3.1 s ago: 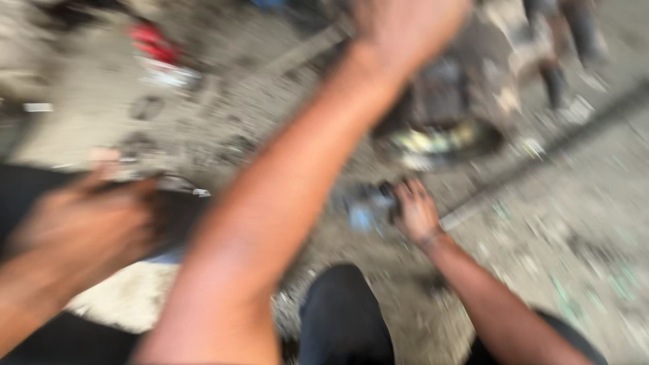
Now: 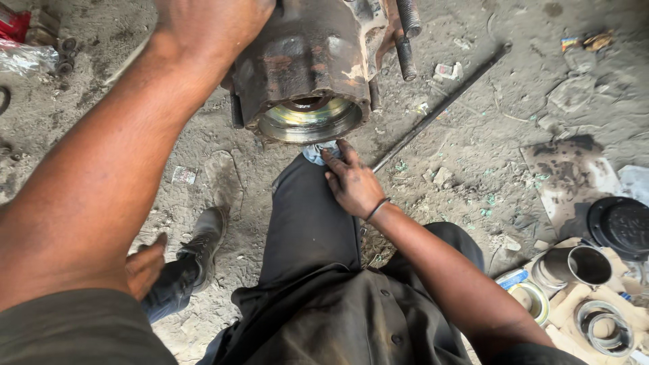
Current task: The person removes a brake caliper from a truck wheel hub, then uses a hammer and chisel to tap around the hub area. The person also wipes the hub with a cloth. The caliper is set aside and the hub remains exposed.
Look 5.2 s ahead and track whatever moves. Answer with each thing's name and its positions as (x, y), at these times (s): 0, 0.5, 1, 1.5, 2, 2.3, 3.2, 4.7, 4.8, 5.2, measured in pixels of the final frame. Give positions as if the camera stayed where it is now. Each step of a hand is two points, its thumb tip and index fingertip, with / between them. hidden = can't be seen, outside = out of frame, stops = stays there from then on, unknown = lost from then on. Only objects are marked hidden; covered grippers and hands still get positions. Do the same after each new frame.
blue-grey cloth rag: (320, 152) (311, 153) (303, 151) (339, 155) stops
orange-handled sledge hammer: hidden hidden hidden hidden hidden (377, 218) (460, 130) (409, 155) stops
rusty studded wheel hub: hidden hidden (260, 56) (339, 27) (356, 29) (369, 53) (364, 52) (360, 14) (357, 33) (357, 33)
right hand: (329, 176)/(324, 153) (308, 179)/(297, 163) (305, 182)/(301, 156) (373, 200)/(385, 198) (356, 228)/(354, 237) (369, 211)/(366, 207) (423, 191)/(434, 179) (396, 206)/(408, 195) stops

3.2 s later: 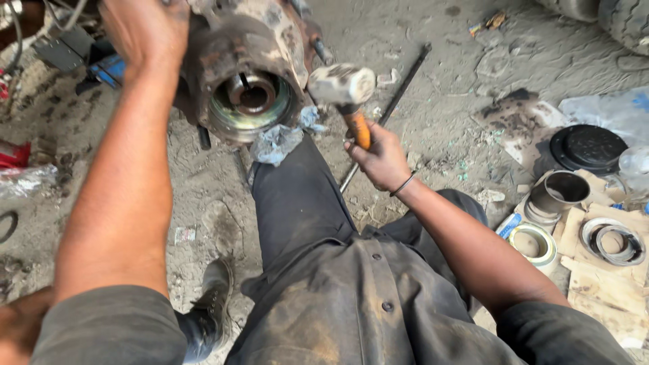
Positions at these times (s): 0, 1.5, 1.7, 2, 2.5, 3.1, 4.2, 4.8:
orange-handled sledge hammer: (347, 97) (328, 127) (329, 125) (329, 127) (363, 113) (364, 118) (362, 123) (369, 164)
thin steel chisel: hidden (145, 15) (155, 20) (167, 57) (294, 126) (307, 116) (309, 133) (301, 127)
rusty studded wheel hub: (246, 59) (240, 48) (233, 55) stops
left hand: outside (178, 13)/outside (180, 21)/outside (189, 41)/(183, 36) (357, 206)/(355, 196) (314, 127)/(313, 120) (315, 139)/(309, 127) (309, 117)/(297, 116)
right hand: (345, 146)/(350, 137) (335, 165)/(342, 157) (334, 164)/(341, 155) (335, 167)/(343, 157) (357, 158)/(361, 149) (357, 160)/(363, 153) (355, 163)/(359, 158) (354, 177)/(357, 168)

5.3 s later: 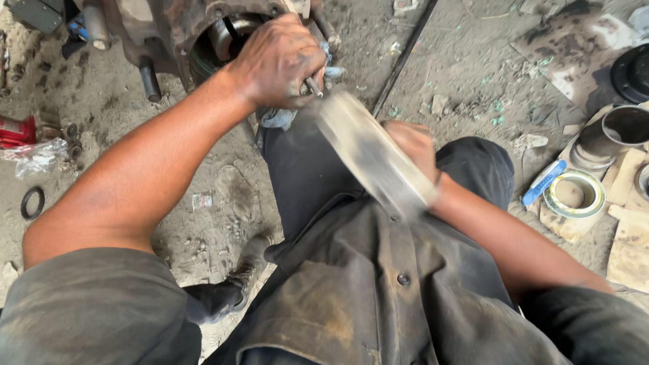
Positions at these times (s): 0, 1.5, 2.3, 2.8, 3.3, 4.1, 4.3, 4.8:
orange-handled sledge hammer: (378, 157) (318, 153) (310, 146) (308, 144) (332, 198) (349, 91) (390, 69) (403, 74)
thin steel chisel: (311, 86) (248, 81) (250, 90) (238, 75) (275, 60) (282, 66) (330, 99) (328, 89)
left hand: (311, 79)/(305, 75) (270, 64)/(247, 63) (282, 80)/(260, 71) (265, 51)/(261, 55) (293, 32)/(292, 45) (314, 30)/(308, 45) (344, 102)/(342, 100) (320, 75)/(333, 75)
right hand: (369, 165)/(385, 152) (350, 159)/(352, 140) (349, 158)/(348, 137) (350, 156)/(348, 135) (346, 161)/(352, 142) (360, 126)/(359, 104) (383, 119)/(384, 102) (395, 123)/(398, 118)

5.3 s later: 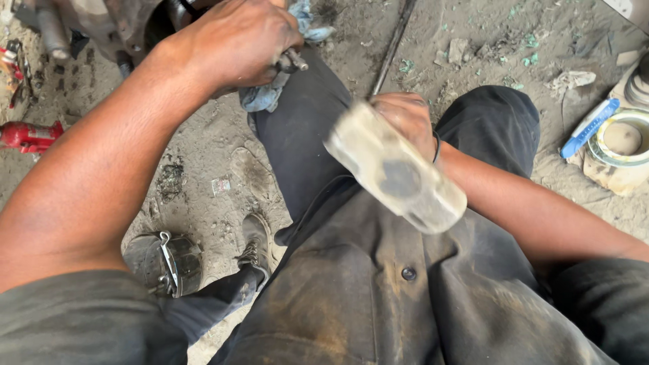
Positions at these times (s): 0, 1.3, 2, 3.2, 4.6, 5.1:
orange-handled sledge hammer: (396, 169) (381, 157) (360, 113) (385, 159) (336, 80) (318, 101)
thin steel chisel: (291, 57) (295, 64) (288, 60) (294, 73) (289, 41) (281, 37)
left hand: (263, 63)/(286, 48) (265, 69)/(287, 58) (249, 61)/(273, 57) (260, 68)/(276, 60) (271, 54)/(270, 45) unknown
right hand: (358, 139)/(364, 122) (351, 139)/(357, 120) (352, 134)/(355, 110) (359, 150)/(362, 129) (341, 112)/(349, 100) (343, 117)/(346, 103)

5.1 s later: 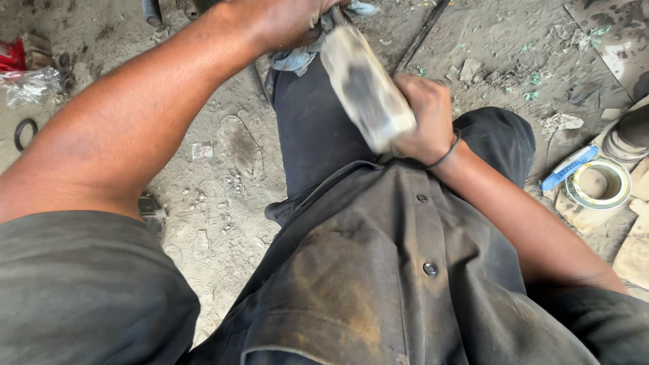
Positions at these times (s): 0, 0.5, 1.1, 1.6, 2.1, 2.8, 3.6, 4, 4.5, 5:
orange-handled sledge hammer: (368, 89) (406, 62) (420, 87) outside outside outside outside outside outside hidden
thin steel chisel: (342, 14) (337, 7) (304, 149) hidden hidden hidden hidden hidden hidden hidden
right hand: (388, 111)/(396, 99) (395, 97)/(399, 85) (405, 103)/(420, 74) (420, 19)/(431, 6) unknown

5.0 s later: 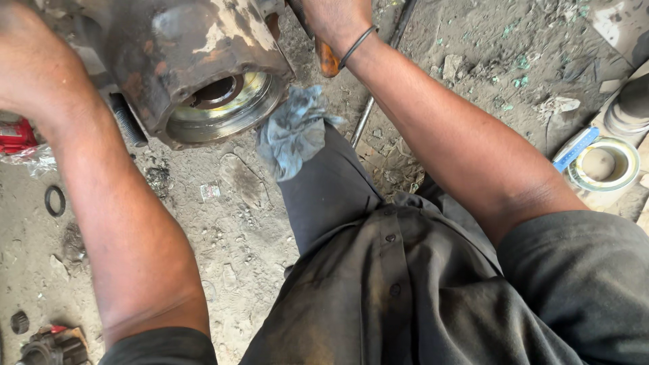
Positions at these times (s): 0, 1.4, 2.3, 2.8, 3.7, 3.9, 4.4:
orange-handled sledge hammer: hidden (341, 49) (329, 22) (333, 12) outside outside (304, 15)
rusty studded wheel hub: (193, 56) (188, 59) (179, 24) (157, 6) (137, 33) (154, 20) (182, 162)
left hand: outside/(18, 38) outside/(5, 23) outside outside outside outside (10, 52)/(20, 53)

